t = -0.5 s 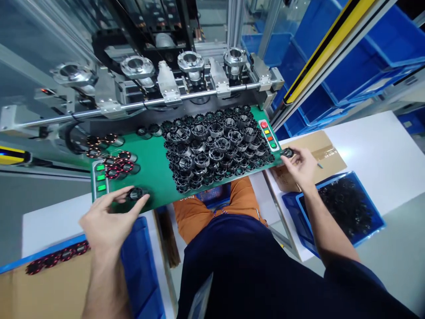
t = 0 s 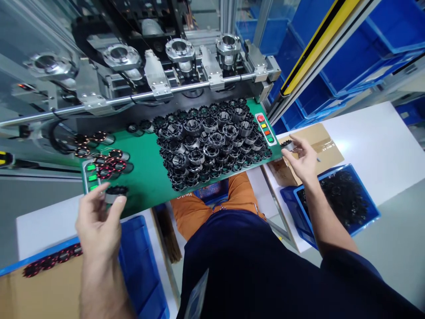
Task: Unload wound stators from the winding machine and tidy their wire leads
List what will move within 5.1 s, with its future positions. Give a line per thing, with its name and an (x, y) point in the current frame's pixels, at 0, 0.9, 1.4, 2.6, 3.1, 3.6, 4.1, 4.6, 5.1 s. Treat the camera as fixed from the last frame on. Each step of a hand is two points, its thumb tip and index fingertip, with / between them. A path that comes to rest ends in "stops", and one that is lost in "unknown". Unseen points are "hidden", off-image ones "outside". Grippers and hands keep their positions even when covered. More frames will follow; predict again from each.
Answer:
black unwound stator core: (116, 194) (128, 191) outside (59, 62) (44, 60) stops
black unwound stator core: (288, 146) (291, 138) (95, 3) (118, 39) (114, 51) (118, 51) stops
black unwound stator core: hidden hidden hidden hidden hidden hidden (147, 120) (109, 191) (116, 197)
black unwound stator core: hidden hidden hidden hidden hidden hidden (186, 113) (311, 133) (289, 148)
left hand: (130, 199)/(110, 183) (131, 191)/(120, 173) outside (65, 78)/(39, 43) (46, 69)/(30, 45) (130, 118)/(124, 99) (165, 128)/(149, 101) (121, 194)/(100, 175) (133, 194)/(109, 185)
right hand: (282, 151)/(289, 139) (280, 141)/(289, 129) (98, 20)/outside (123, 60)/(108, 39) (141, 88)/(108, 47) (179, 127)/(154, 104) (193, 134)/(172, 109) (301, 149)/(313, 119) (280, 151)/(287, 143)

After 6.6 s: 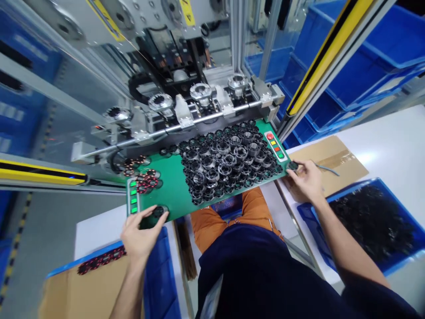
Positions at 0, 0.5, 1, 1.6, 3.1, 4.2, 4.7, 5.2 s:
black unwound stator core: (159, 212) (135, 153) (191, 74) (195, 82) (200, 88) stops
black unwound stator core: (293, 166) (293, 112) (238, 62) (237, 73) (235, 83) (237, 80) stops
left hand: (161, 210)/(150, 205) (146, 162)/(132, 147) (196, 84)/(193, 71) (200, 92)/(198, 80) (117, 121)/(110, 106) (136, 113)/(112, 79) unknown
right hand: (288, 168)/(293, 161) (287, 121)/(295, 105) (239, 74)/(233, 59) (238, 81)/(231, 73) (240, 93)/(232, 72) (226, 83)/(218, 56) (294, 139)/(288, 125) (288, 164)/(280, 157)

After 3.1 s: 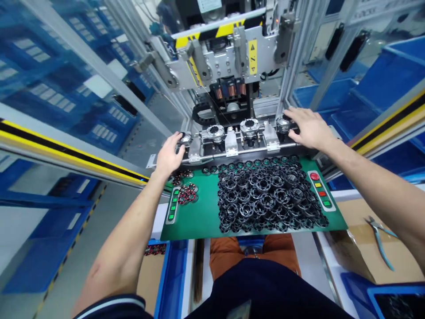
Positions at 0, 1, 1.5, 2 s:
left hand: (183, 146)/(181, 133) (200, 148)/(192, 122) unknown
right hand: (288, 132)/(284, 112) (277, 124)/(273, 101) (353, 193)/(344, 172) (339, 218)/(327, 204)

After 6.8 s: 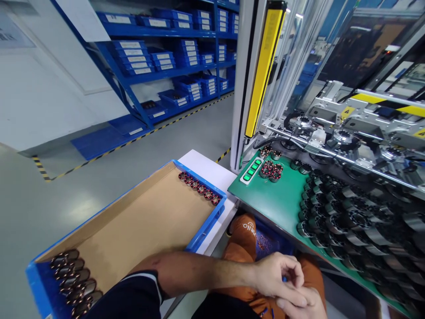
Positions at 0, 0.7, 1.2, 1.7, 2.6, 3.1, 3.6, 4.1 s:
left hand: outside/(297, 289) (316, 288)/(287, 272) (297, 263)/(275, 269) (295, 264)/(272, 274) (294, 265)/(270, 270) (295, 269)/(274, 277) (290, 262)/(268, 269) (287, 262)/(267, 269)
right hand: (276, 296)/(282, 315) (281, 271)/(269, 296) (279, 266)/(260, 287) (282, 272)/(257, 287) (280, 274)/(256, 289) (282, 276)/(257, 293) (283, 273)/(258, 290) (283, 277)/(257, 291)

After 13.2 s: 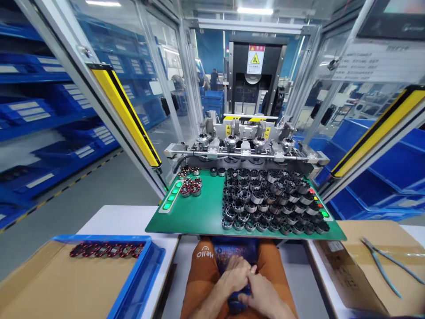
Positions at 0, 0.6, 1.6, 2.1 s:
right hand: (242, 299)/(243, 280) (243, 268)/(248, 288) (236, 266)/(231, 253) (230, 273)/(229, 269)

